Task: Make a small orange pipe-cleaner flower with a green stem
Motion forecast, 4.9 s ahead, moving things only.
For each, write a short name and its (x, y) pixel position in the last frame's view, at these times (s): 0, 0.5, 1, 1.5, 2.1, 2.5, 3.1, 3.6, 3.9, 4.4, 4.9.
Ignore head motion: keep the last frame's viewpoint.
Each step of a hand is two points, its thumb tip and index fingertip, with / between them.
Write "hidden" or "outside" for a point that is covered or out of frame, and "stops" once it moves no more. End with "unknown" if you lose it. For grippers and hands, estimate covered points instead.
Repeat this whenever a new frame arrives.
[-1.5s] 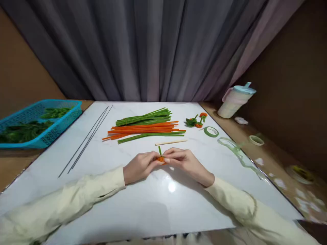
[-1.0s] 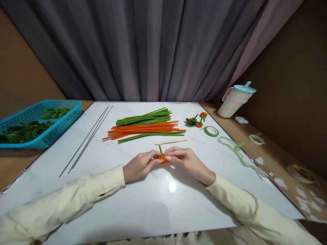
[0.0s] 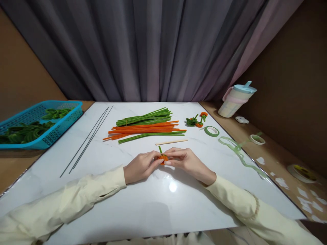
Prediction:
left hand: (160, 161)/(163, 158) (161, 161)/(165, 156) (162, 160)/(166, 157) (164, 155)/(162, 155) (162, 154)/(161, 160) (162, 157)/(162, 156) (164, 155)/(161, 154) (160, 162)/(161, 159) stops
right hand: (166, 162)/(161, 159) (165, 159)/(162, 155) (166, 160)/(163, 158) (164, 162)/(161, 154) (165, 162)/(161, 152) (165, 163)/(160, 157) (165, 160)/(163, 152) (165, 157)/(165, 157) stops

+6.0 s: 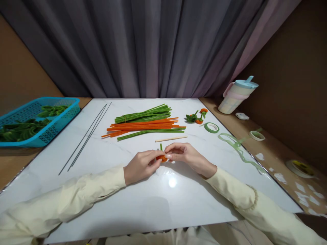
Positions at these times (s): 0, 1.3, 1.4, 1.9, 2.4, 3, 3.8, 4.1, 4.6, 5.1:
left hand: (159, 160)/(166, 155) (160, 161)/(165, 155) (160, 160)/(166, 157) (160, 161)/(166, 158) (159, 160)/(161, 157) (160, 161)/(162, 163) (160, 161)/(163, 162) (160, 160)/(162, 161) stops

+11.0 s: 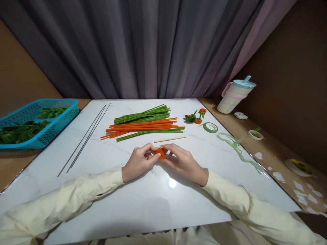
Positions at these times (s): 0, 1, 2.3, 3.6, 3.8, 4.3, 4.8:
left hand: (159, 155)/(158, 155) (158, 156)/(157, 157) (160, 147)/(163, 152) (158, 156)/(161, 154) (160, 157)/(161, 154) (159, 153)/(160, 151) (162, 153)/(163, 155)
right hand: (164, 159)/(160, 150) (163, 161)/(157, 153) (168, 156)/(161, 149) (168, 156)/(159, 154) (168, 154)/(160, 154) (166, 150)/(160, 148) (164, 151)/(166, 155)

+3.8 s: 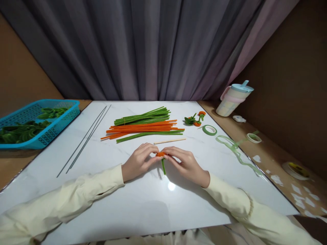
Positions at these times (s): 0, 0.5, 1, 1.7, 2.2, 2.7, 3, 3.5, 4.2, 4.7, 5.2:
orange pipe-cleaner flower with green stem: (161, 157) (162, 153) (163, 155) (161, 149) (158, 159) (156, 159) (157, 159) (157, 160) (158, 163) stops
left hand: (160, 158)/(161, 155) (159, 154)/(160, 153) (162, 155)/(162, 157) (161, 150)/(157, 147) (155, 156)/(153, 159) (156, 163)/(157, 162) (156, 163)/(158, 163) (155, 162)/(157, 164) (156, 170)/(161, 165) (157, 166)/(160, 162) (156, 167)/(157, 165)
right hand: (168, 156)/(160, 155) (166, 152)/(160, 150) (164, 153)/(166, 157) (168, 153)/(168, 151) (162, 162)/(163, 159) (163, 162)/(159, 161) (163, 163)/(159, 161) (163, 163)/(159, 163) (160, 160)/(164, 163) (163, 167)/(165, 166) (164, 166)/(163, 165)

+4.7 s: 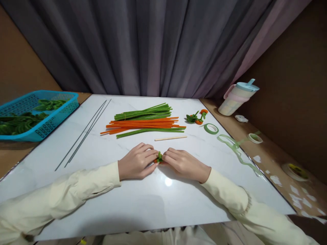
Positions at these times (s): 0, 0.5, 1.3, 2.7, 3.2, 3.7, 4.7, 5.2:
left hand: (157, 163)/(160, 159) (156, 163)/(157, 162) (154, 162)/(155, 161) (164, 152)/(164, 156) (163, 149)/(161, 151) (164, 156)/(158, 155) (161, 155)/(161, 150) (158, 157)/(161, 153)
right hand: (164, 164)/(165, 163) (165, 163)/(164, 162) (164, 160)/(167, 160) (165, 152)/(171, 162) (162, 161)/(161, 147) (163, 162)/(159, 147) (168, 148)/(165, 152) (165, 154)/(159, 158)

